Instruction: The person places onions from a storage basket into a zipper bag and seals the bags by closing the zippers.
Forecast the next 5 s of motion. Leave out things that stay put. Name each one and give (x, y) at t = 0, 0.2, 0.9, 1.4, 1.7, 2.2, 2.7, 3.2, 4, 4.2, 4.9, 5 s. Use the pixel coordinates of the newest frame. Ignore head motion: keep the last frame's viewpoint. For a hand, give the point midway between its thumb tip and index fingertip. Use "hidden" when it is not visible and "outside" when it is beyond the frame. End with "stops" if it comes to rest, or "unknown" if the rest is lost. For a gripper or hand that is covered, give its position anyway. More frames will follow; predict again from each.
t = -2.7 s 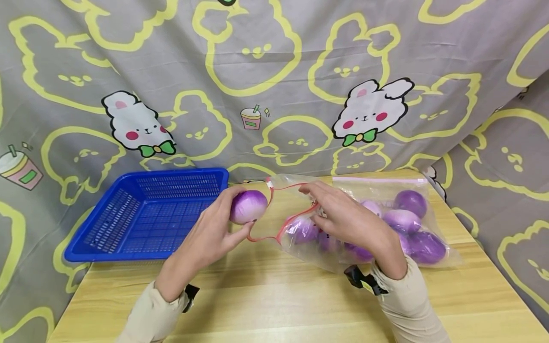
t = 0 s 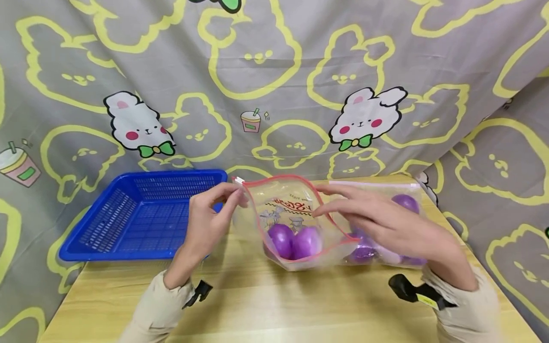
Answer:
purple and white onion: (307, 243) (305, 249) (314, 232) (310, 238) (309, 233) (308, 230) (307, 229) (304, 229) (303, 231) (305, 234) (310, 234) (310, 235)
clear bag with red zipper: (292, 224) (291, 227) (289, 221) (283, 223) (280, 224) (280, 227) (279, 227) stops
left hand: (243, 194) (234, 193) (226, 187) (225, 193) (226, 196) (227, 201) (229, 205) (226, 205) stops
right hand: (330, 214) (335, 236) (352, 174) (271, 190) (233, 190) (233, 201) (238, 203) (245, 199) (266, 198) (271, 196) (293, 190) (298, 190)

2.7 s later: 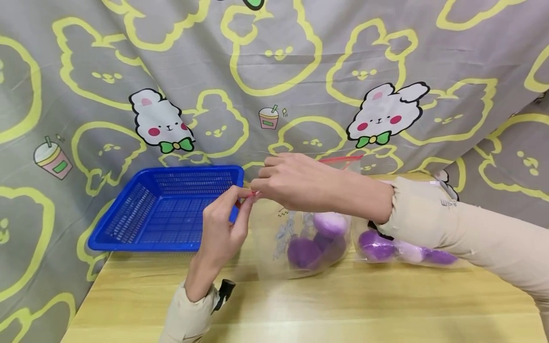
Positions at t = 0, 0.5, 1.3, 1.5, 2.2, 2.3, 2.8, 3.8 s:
right hand: (261, 196) (268, 193) (288, 192) (294, 190) (315, 184) (320, 184) (346, 181) unknown

